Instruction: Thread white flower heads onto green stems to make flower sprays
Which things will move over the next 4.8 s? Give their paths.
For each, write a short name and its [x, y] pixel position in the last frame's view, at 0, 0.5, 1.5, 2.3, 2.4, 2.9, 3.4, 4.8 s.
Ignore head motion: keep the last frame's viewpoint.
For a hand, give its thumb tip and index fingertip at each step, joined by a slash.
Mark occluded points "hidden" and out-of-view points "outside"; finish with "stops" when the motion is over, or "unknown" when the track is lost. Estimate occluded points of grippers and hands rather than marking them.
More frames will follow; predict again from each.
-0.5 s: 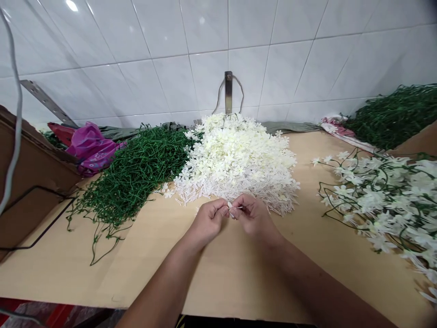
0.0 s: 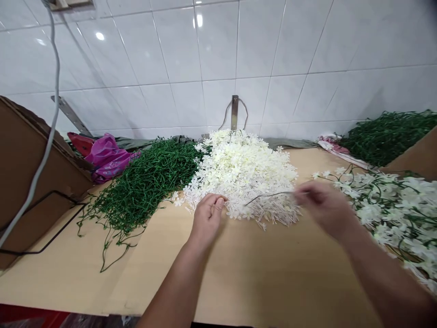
left hand: [225, 201]/[231, 204] [224, 204]/[228, 209] [225, 203]/[228, 207] [247, 183]/[246, 183] [247, 179]/[246, 182] [249, 196]/[241, 196] [241, 195]/[238, 197] [251, 205]/[253, 195]

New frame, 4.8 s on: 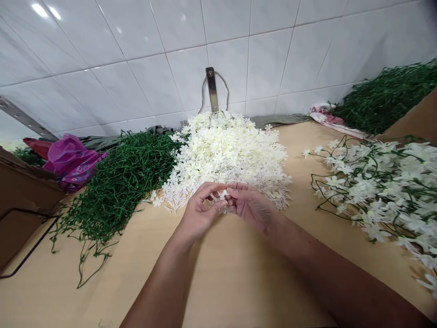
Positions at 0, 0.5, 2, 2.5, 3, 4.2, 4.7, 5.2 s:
white flower head: [223, 194] [220, 193] [222, 195] [222, 195] [220, 194] [208, 192] [209, 189] [203, 189]
left hand: [227, 201]/[230, 189] [219, 198]/[223, 195] [216, 197]/[223, 193] [216, 197]/[222, 194] [214, 196]/[219, 195] [205, 188]/[200, 200] [210, 188]/[207, 200] [205, 192]/[205, 196]
right hand: [226, 192]/[227, 190] [223, 194]/[223, 192] [225, 197]/[224, 194] [225, 197]/[223, 194] [223, 200]/[224, 193] [243, 181]/[246, 178] [217, 187]/[222, 193] [216, 184]/[218, 189]

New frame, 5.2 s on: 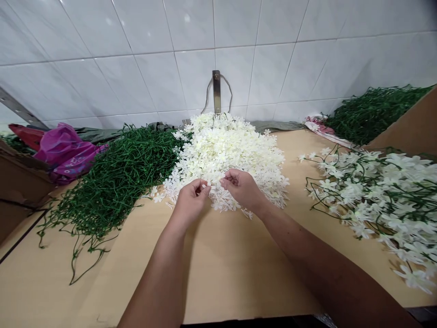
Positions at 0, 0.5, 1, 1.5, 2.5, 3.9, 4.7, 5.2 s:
white flower head: [208, 186] [210, 187] [206, 185] [208, 186] [211, 187] [218, 187] [220, 188] [223, 188]
left hand: [210, 188]/[210, 192] [211, 187]/[211, 187] [208, 186]/[209, 187] [211, 188]/[210, 189] [213, 188]/[213, 188] [219, 188]/[221, 185] [222, 188]/[222, 183] [222, 187]/[224, 182]
right hand: [222, 181]/[224, 186] [216, 191]/[218, 192] [231, 197]/[229, 201] [232, 199]/[230, 201] [227, 186]/[228, 186] [225, 190]/[224, 191] [224, 190]/[223, 191] [225, 190]/[229, 191]

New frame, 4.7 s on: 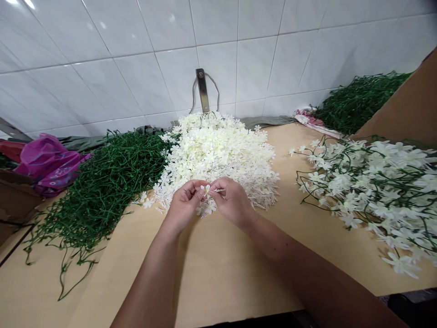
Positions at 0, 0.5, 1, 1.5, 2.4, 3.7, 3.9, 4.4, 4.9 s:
white flower head: [207, 190] [209, 189] [211, 191] [211, 190] [218, 187] [212, 195] [212, 199] [208, 207] [205, 211]
thin green stem: hidden hidden hidden hidden hidden [199, 224] [202, 225] [197, 235] [194, 234]
left hand: [208, 189]/[209, 184] [208, 188]/[210, 183] [211, 191]/[209, 190] [210, 191]/[211, 192] [168, 200]/[173, 198] [203, 199]/[208, 209] [207, 204]/[208, 216] [205, 213]/[199, 226] [203, 210]/[198, 223]
right hand: [211, 191]/[211, 193] [211, 191]/[216, 192] [210, 190]/[217, 191] [210, 193]/[215, 190] [212, 190]/[218, 194] [212, 193]/[215, 197] [211, 197]/[216, 200] [205, 204]/[212, 208] [200, 212]/[208, 212]

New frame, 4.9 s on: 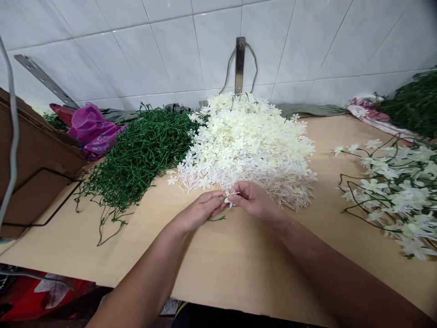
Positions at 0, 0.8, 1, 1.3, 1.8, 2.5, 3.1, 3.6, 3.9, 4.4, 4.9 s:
white flower head: [229, 199] [230, 195] [233, 195] [233, 195] [232, 193] [232, 188] [231, 188] [231, 187] [232, 189] [231, 192] [228, 200]
thin green stem: [216, 219] [222, 216] [223, 215] [225, 214] [229, 214] [229, 211] [227, 210] [226, 212] [222, 211] [224, 208] [222, 216]
right hand: [225, 199]/[232, 199] [227, 195]/[231, 197] [232, 193]/[233, 195] [231, 191]/[236, 194] [230, 189]/[234, 194] [225, 191]/[233, 191] [228, 191]/[232, 188] [236, 183]/[235, 194] [236, 186]/[235, 194] [231, 192]/[236, 199] [226, 200]/[232, 206]

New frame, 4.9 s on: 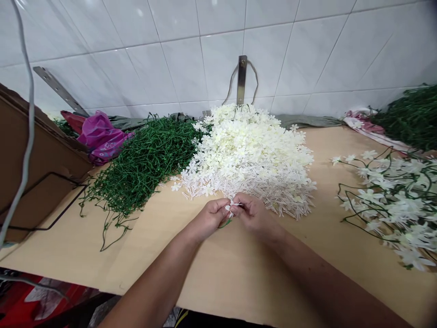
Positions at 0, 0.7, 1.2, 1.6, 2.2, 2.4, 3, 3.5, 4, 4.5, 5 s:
white flower head: [231, 208] [237, 219] stops
thin green stem: [225, 223] [220, 239] stops
white flower head: hidden hidden hidden [197, 180] [222, 189] [222, 190] [228, 190] [224, 188] [227, 188] [228, 194] [232, 194]
left hand: [238, 208]/[228, 216] [206, 193]/[208, 187] [206, 192]/[207, 190] [201, 178]/[200, 177] [222, 189]/[221, 185] [221, 187]/[224, 185] [229, 190]/[228, 187] [226, 193]/[226, 185] [226, 195]/[228, 182] [228, 194]/[226, 193] [229, 197]/[227, 201]
right hand: [230, 208]/[236, 214] [221, 188]/[218, 186] [218, 184]/[216, 187] [232, 183]/[229, 186] [230, 193]/[229, 196] [229, 194]/[229, 197] [234, 194]/[236, 197] [232, 192]/[229, 193] [230, 190]/[232, 193] [228, 194]/[234, 191] [234, 192]/[237, 193]

